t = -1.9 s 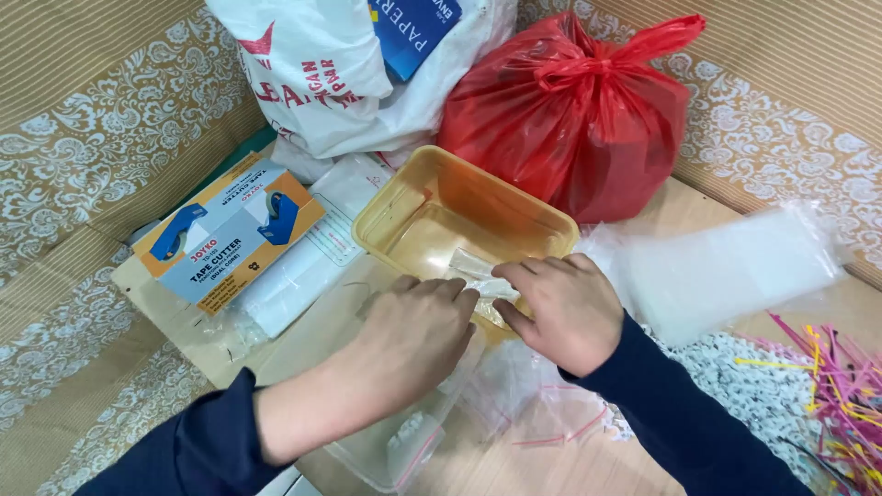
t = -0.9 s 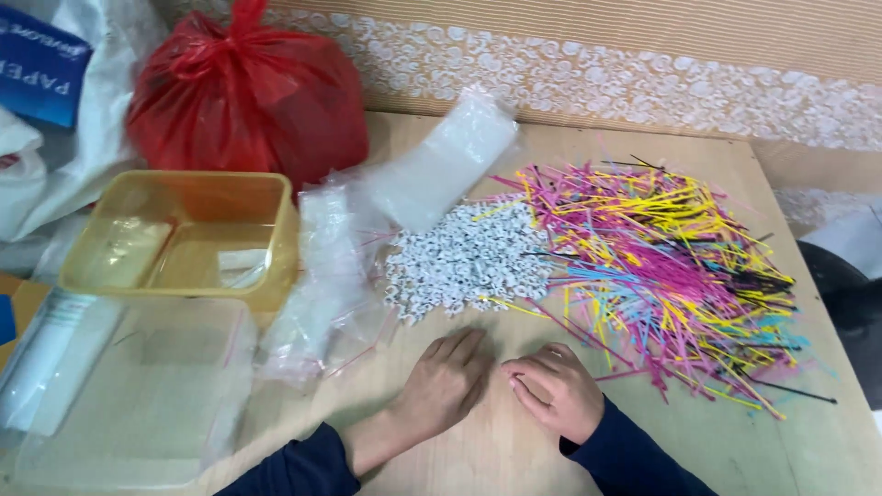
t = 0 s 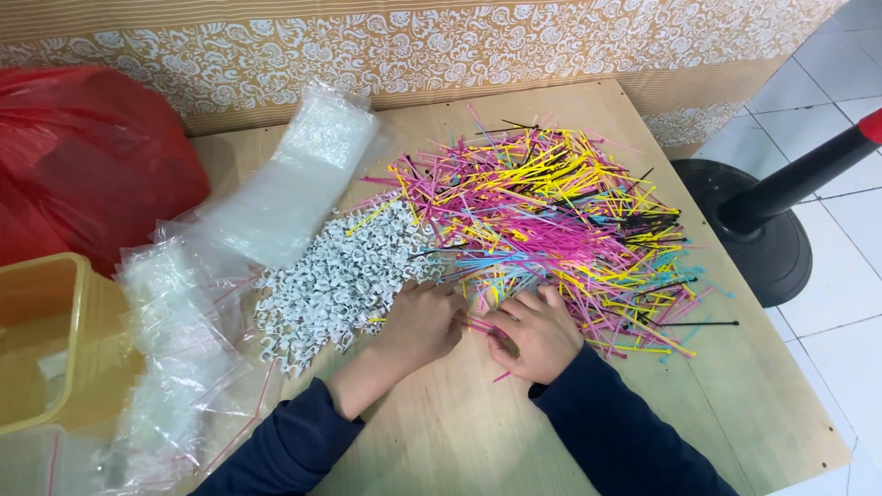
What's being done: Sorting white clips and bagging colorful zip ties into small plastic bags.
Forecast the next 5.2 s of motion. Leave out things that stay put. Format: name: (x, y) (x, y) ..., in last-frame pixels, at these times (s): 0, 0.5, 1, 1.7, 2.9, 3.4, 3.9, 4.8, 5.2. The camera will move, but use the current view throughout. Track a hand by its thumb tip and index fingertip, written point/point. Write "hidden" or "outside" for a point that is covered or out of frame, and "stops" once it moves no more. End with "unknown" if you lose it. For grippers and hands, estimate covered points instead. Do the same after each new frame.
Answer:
left hand: (457, 323)/(460, 314) (461, 299)/(463, 296) (403, 355)/(411, 350) (440, 385)/(448, 377) (369, 382)/(376, 388) (385, 428)/(386, 417) (494, 323)/(496, 319) (396, 386)/(402, 394) (391, 413)/(399, 418)
right hand: (487, 338)/(487, 320) (505, 306)/(502, 298) (493, 357)/(486, 359) (488, 367)/(488, 365) (526, 347)/(527, 349) (461, 411)/(454, 404) (542, 347)/(558, 330) (513, 391)/(508, 384) (441, 437)/(446, 425)

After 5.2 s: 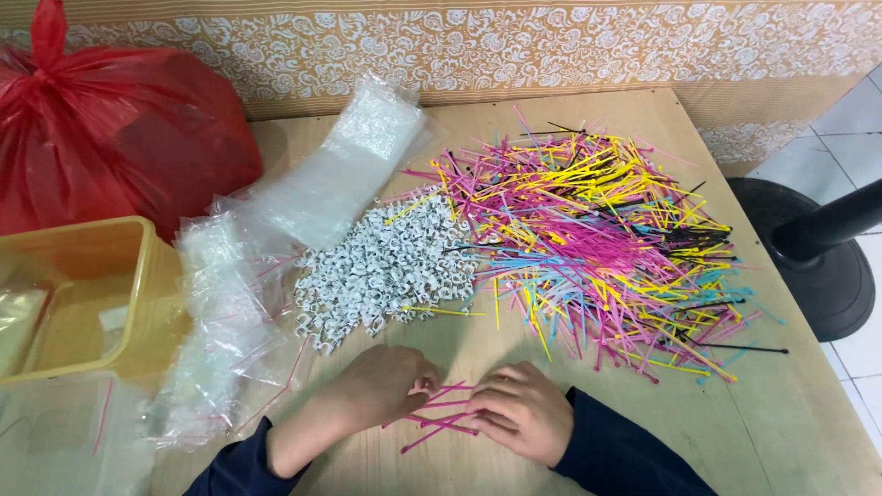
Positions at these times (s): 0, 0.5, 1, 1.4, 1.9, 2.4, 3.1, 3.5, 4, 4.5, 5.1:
left hand: (418, 393)/(425, 399) (543, 275)/(545, 264) (542, 269)/(543, 269) (513, 286)/(511, 281) (423, 395)/(432, 399) (515, 312)/(528, 299) (564, 287)/(574, 288) (448, 387)/(439, 397) (528, 307)/(531, 295) (577, 264)/(575, 265) (568, 268)/(573, 263)
right hand: (466, 422)/(471, 411) (582, 276)/(583, 260) (590, 269)/(593, 261) (618, 277)/(617, 274) (499, 387)/(503, 393) (568, 311)/(576, 293) (623, 300)/(613, 291) (497, 384)/(496, 380) (585, 289)/(589, 278) (599, 279)/(600, 271) (580, 292)/(590, 277)

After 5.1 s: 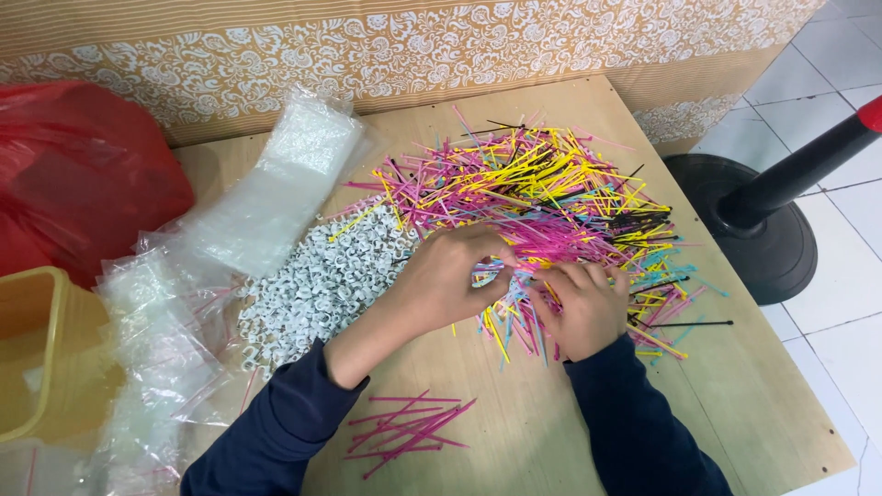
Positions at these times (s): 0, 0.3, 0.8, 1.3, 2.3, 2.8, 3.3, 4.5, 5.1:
left hand: (506, 273)/(510, 267) (465, 318)/(464, 318) (445, 416)/(449, 417) (453, 347)/(458, 340) (489, 271)/(493, 265) (411, 407)/(411, 398) (493, 276)/(497, 287) (427, 381)/(420, 384) (403, 458)/(391, 417)
right hand: (530, 291)/(538, 275) (506, 294)/(505, 270) (522, 355)/(512, 358) (497, 317)/(489, 300) (576, 283)/(569, 279) (459, 394)/(459, 392) (541, 276)/(543, 267) (484, 375)/(483, 376) (423, 453)/(407, 412)

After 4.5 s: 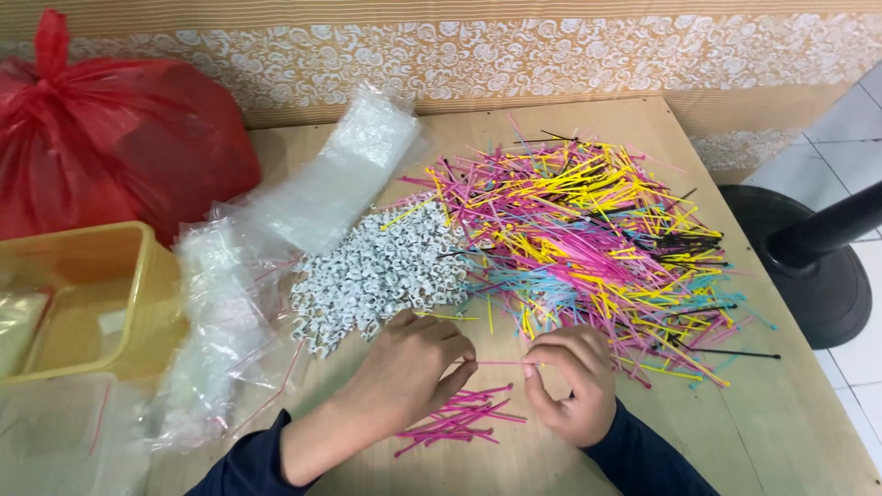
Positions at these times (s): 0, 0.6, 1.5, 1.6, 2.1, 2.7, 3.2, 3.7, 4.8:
bunch of pink zip ties: (458, 417) (442, 416) (443, 404) stops
small clear plastic bag: hidden hidden hidden hidden (329, 167) (359, 236) (400, 343) (402, 359) (392, 409)
left hand: (472, 362)/(464, 365) (436, 437)/(428, 396) (317, 213)/(311, 211) (312, 213)/(312, 217) (312, 217)/(313, 215) (320, 262)/(332, 245) (361, 373)/(361, 369) (397, 399)/(362, 411) (396, 445)/(374, 424)
right hand: (530, 361)/(527, 363) (457, 434)/(444, 393) (333, 206)/(316, 190) (328, 199)/(318, 184) (332, 196)/(327, 193) (384, 215)/(366, 205) (433, 333)/(426, 311) (394, 416)/(409, 391) (435, 408)/(444, 412)

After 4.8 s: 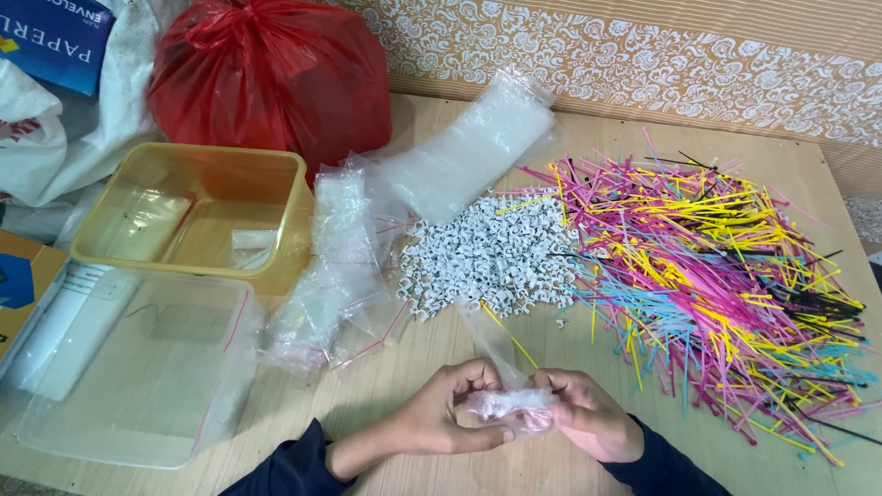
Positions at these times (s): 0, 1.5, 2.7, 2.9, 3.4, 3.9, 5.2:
small clear plastic bag: (507, 397) (505, 366) (508, 370) (519, 360) (511, 367) (508, 342) (504, 332)
left hand: (511, 433)/(489, 406) (493, 393)/(481, 373) (507, 411)/(509, 390) (504, 402)/(515, 366) (466, 333)/(471, 348) (481, 362)/(485, 350) (475, 363)/(441, 347)
right hand: (555, 409)/(552, 415) (533, 373)/(512, 355) (543, 374)/(534, 380) (529, 372)/(541, 370) (564, 368)/(523, 339) (549, 354)/(536, 326) (541, 358)/(550, 313)

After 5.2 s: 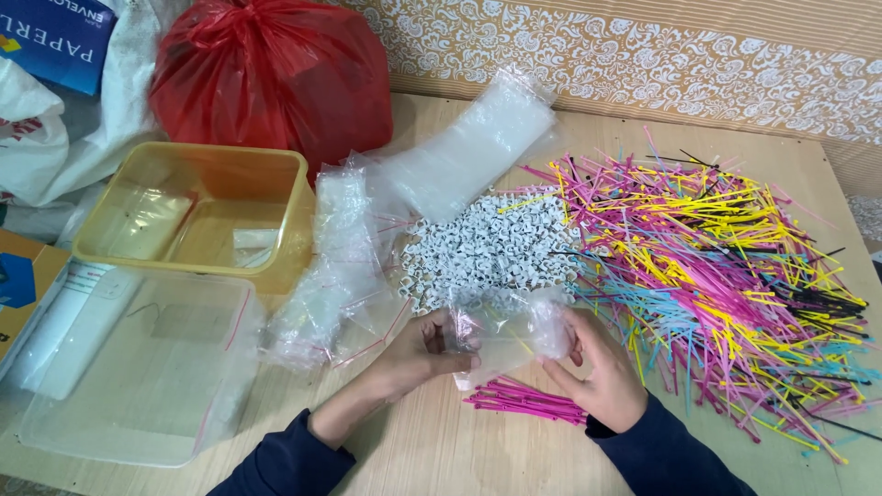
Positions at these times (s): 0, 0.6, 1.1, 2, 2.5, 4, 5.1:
bunch of pink zip ties: (528, 401) (528, 401) (528, 401) (528, 401) (528, 401) (525, 416) (497, 392)
small clear plastic bag: (507, 332) (502, 346) (493, 350) (424, 378) (420, 373) (437, 432) (446, 408)
left hand: (478, 363)/(444, 348) (449, 319)/(476, 305) (447, 307)/(477, 306) (413, 368)/(436, 317) (433, 288)/(478, 305) (491, 400)/(516, 391) (471, 357)/(502, 364)
right hand: (544, 358)/(553, 314) (560, 355)/(556, 315) (547, 356)/(545, 319) (531, 350)/(536, 336) (593, 316)/(601, 315) (529, 431)/(505, 397) (534, 381)/(511, 366)

